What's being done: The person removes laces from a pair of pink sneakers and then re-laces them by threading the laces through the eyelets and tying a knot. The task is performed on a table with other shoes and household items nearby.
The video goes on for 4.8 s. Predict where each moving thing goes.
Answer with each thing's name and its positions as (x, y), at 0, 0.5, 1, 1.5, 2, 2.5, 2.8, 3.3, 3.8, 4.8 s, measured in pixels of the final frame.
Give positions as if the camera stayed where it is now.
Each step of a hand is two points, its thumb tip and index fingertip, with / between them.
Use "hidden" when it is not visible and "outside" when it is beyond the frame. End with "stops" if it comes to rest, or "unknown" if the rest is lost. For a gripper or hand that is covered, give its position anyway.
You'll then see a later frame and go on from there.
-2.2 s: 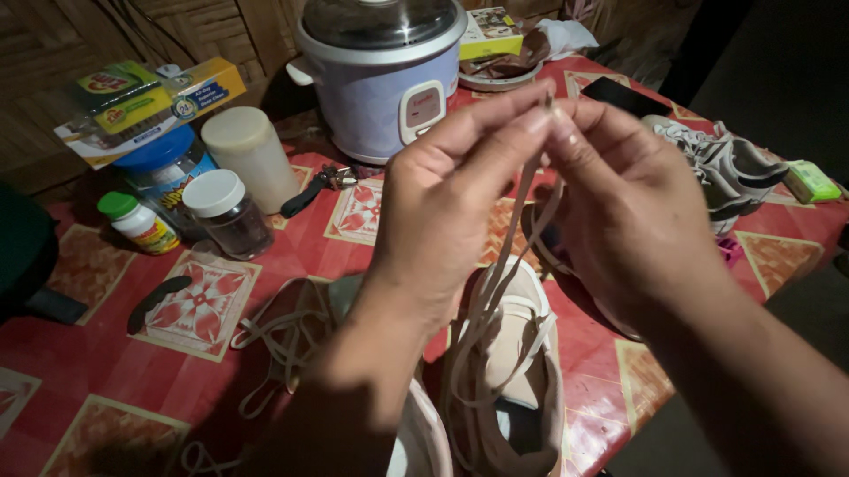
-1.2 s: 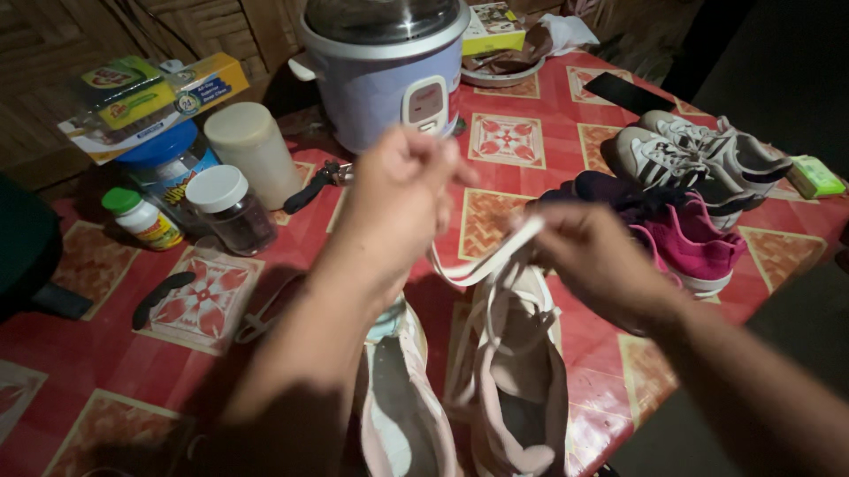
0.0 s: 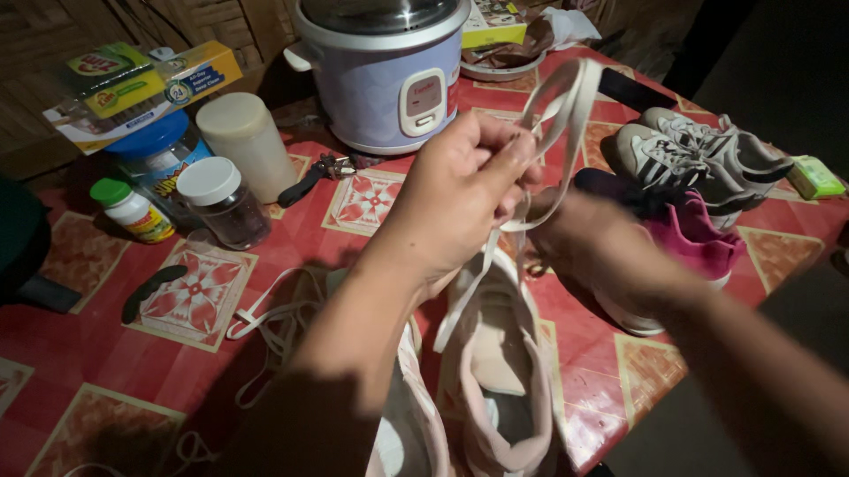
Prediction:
white flat shoelace: (550, 166) (583, 150) (578, 143) (566, 138) (537, 155) (484, 273) (495, 288) (536, 187) (502, 190) (501, 235)
left hand: (527, 146)/(526, 149) (559, 138)/(558, 141) (551, 133)/(551, 142) (534, 108)/(537, 121) (501, 133)/(501, 142) (490, 222)/(488, 210) (499, 283)/(496, 296) (537, 128)/(536, 124) (498, 121)/(500, 122) (517, 191)/(526, 167)
right hand: (538, 221)/(512, 212) (485, 308)/(483, 300) (510, 287)/(525, 297) (504, 289)/(528, 290) (504, 297)/(501, 299) (515, 288)/(516, 297) (511, 294)/(507, 288) (486, 300)/(477, 288) (482, 232)/(471, 232) (520, 165)/(503, 175)

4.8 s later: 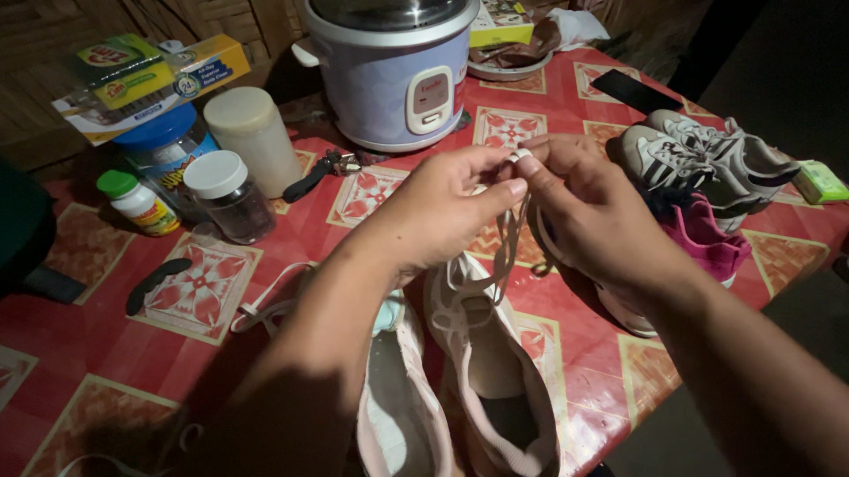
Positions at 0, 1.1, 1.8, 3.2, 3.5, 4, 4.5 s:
white flat shoelace: (507, 232) (515, 236) (508, 229) (523, 197) (525, 197) (504, 198) (516, 205)
left hand: (525, 188)/(534, 165) (541, 187)/(546, 187) (525, 166)/(532, 170) (545, 129)/(552, 135) (547, 133)/(551, 139) (521, 128)/(525, 134) (540, 136)/(542, 148)
right hand: (528, 163)/(510, 172) (490, 314)/(491, 304) (511, 286)/(512, 296) (488, 313)/(497, 309) (487, 309)/(496, 309) (489, 309)/(501, 320) (488, 306)/(506, 336)

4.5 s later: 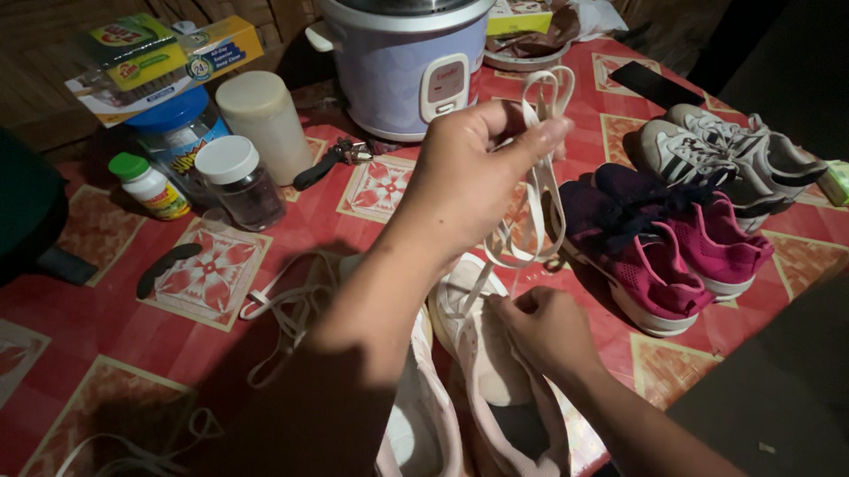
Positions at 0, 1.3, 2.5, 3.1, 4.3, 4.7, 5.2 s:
white flat shoelace: (535, 196) (524, 208) (468, 307) (464, 313) (455, 315) (468, 313) (402, 283)
left hand: (563, 124)/(564, 138) (548, 134)/(544, 152) (458, 300)/(460, 301) (457, 326)/(451, 326) (455, 321)/(441, 331) (451, 318)/(438, 323) (466, 323)/(464, 317)
right hand: (498, 299)/(515, 330) (478, 318)/(471, 309) (479, 324)/(486, 313) (480, 326)/(481, 315) (463, 326)/(458, 326) (466, 327)/(462, 329) (473, 338)/(472, 322)

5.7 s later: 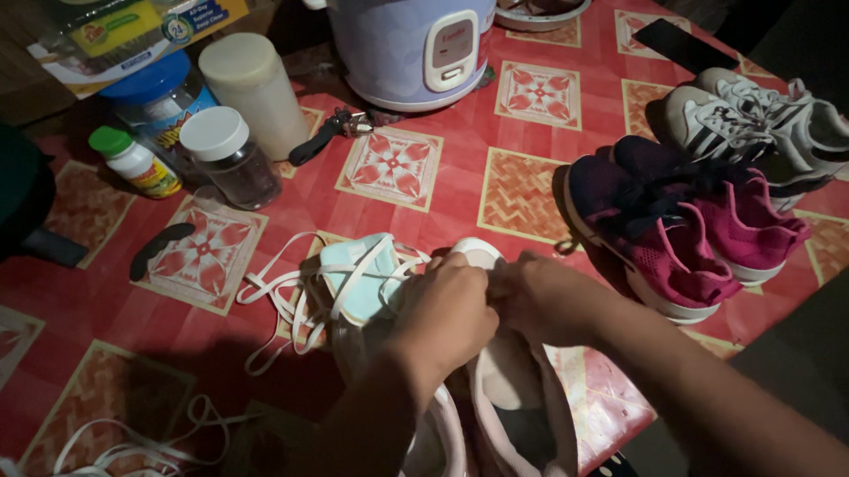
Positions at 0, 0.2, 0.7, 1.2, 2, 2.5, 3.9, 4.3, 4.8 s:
white flat shoelace: (405, 268) (405, 272) (515, 291) (512, 290) (507, 276) (510, 283) (446, 230) (478, 207) (427, 224)
left hand: (480, 310)/(475, 301) (480, 302)/(481, 296) (505, 309)/(479, 289) (493, 312)/(491, 301) (516, 298)/(499, 241) (514, 289)/(498, 297) (354, 209)/(360, 183) (393, 232)/(395, 216) (196, 248)/(206, 223)
right hand: (497, 312)/(487, 304) (504, 318)/(518, 297) (518, 305)/(530, 318) (511, 310)/(539, 318) (513, 296)/(520, 299) (513, 300)/(516, 299) (526, 257)/(536, 267) (552, 178)/(522, 188) (632, 207)/(606, 203)

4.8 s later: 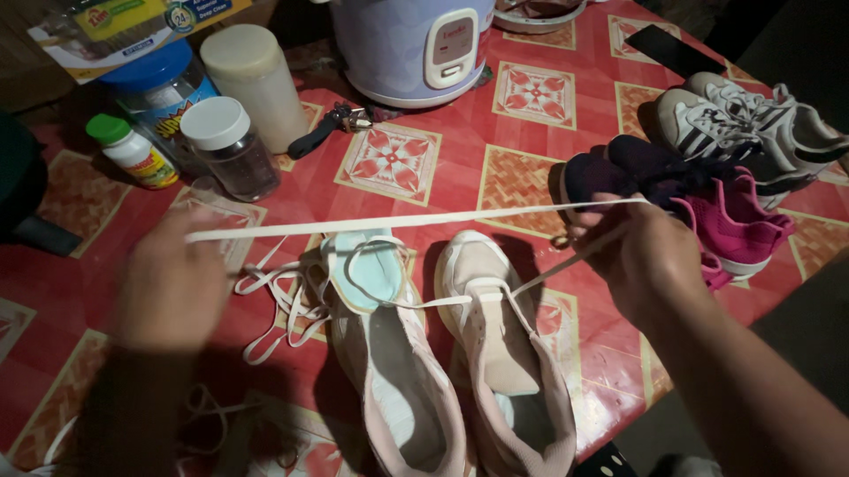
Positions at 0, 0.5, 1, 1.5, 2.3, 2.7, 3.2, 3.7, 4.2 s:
white flat shoelace: (431, 219) (472, 273) (459, 265) stops
left hand: (202, 236)/(211, 211) (380, 336)/(371, 349) (428, 290)/(422, 300) (461, 294)/(458, 303) (466, 297)/(453, 297) (469, 302)/(456, 305) (468, 304)/(458, 309) (474, 308)/(461, 311) (474, 309)/(467, 308)
right hand: (630, 206)/(605, 202) (551, 204)/(543, 206) (498, 309)/(514, 321) (495, 330)/(496, 336) (501, 324)/(490, 334) (501, 326)/(488, 335) (502, 322)/(487, 330) (503, 323)/(488, 329) (500, 326)/(489, 323)

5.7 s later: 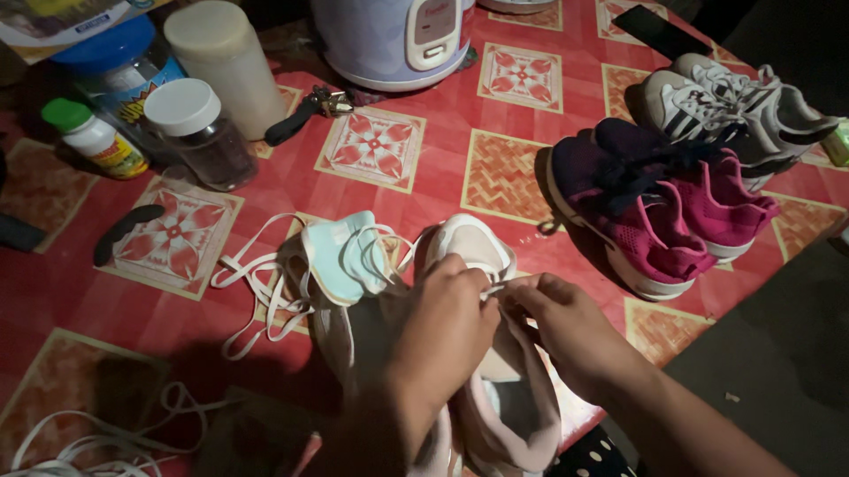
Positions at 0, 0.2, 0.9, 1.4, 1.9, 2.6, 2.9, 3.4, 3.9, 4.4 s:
pale pink sneaker: (496, 344) (495, 347) (499, 355) (502, 359) (502, 355) (507, 363) (504, 367) stops
white flat shoelace: (491, 288) (499, 286) (442, 225) (422, 264) (463, 269) (471, 271) (475, 278) (484, 266) (489, 271) (494, 272)
left hand: (497, 303)/(488, 294) (496, 294)/(492, 290) (489, 314)/(490, 311) (461, 330)/(472, 313) (444, 272)/(443, 259) (457, 260)/(456, 233) (486, 258)/(472, 262) (493, 234)/(493, 261) (510, 241)/(495, 259) (512, 244)/(502, 251)
right hand: (518, 286)/(504, 295) (515, 289)/(503, 292) (501, 273)/(500, 281) (471, 276)/(446, 246) (509, 298)/(503, 297) (503, 288)/(507, 288) (498, 297)/(494, 291) (489, 298)/(488, 299) (487, 295)/(491, 298) (494, 286)/(488, 305)

